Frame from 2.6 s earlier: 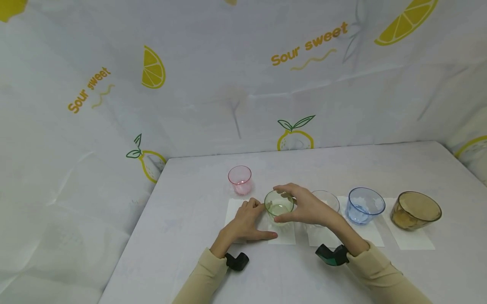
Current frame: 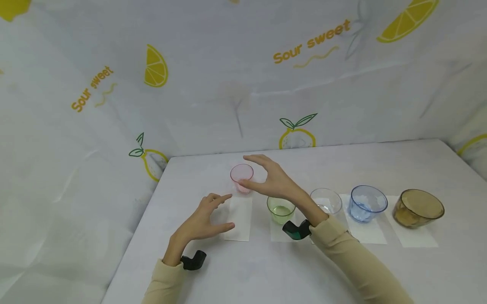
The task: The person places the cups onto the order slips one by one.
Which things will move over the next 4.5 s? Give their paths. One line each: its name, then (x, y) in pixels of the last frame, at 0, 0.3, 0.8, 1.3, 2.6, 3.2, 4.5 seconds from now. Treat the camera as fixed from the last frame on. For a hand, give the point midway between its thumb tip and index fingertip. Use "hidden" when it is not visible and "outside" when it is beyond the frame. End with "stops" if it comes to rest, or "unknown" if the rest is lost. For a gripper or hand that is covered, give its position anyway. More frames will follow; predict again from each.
pink glass cup: (242, 177) (242, 177) (242, 177) (242, 177) (242, 177) (241, 179) (234, 201)
left hand: (238, 211) (230, 213) (233, 216) (236, 217) (240, 221) stops
right hand: (247, 171) (241, 169) (239, 172) (246, 172) (248, 172) (246, 175) (240, 200)

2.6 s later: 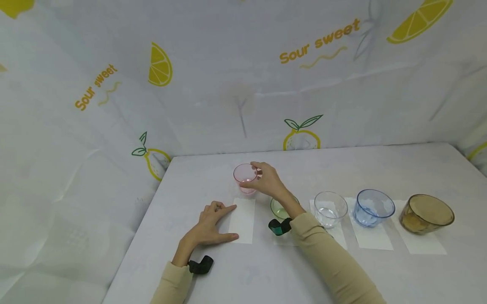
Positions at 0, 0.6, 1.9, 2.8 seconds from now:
pink glass cup: (246, 178) (244, 180) (238, 203) (239, 210)
right hand: (252, 174) (250, 176) (244, 202) (244, 209)

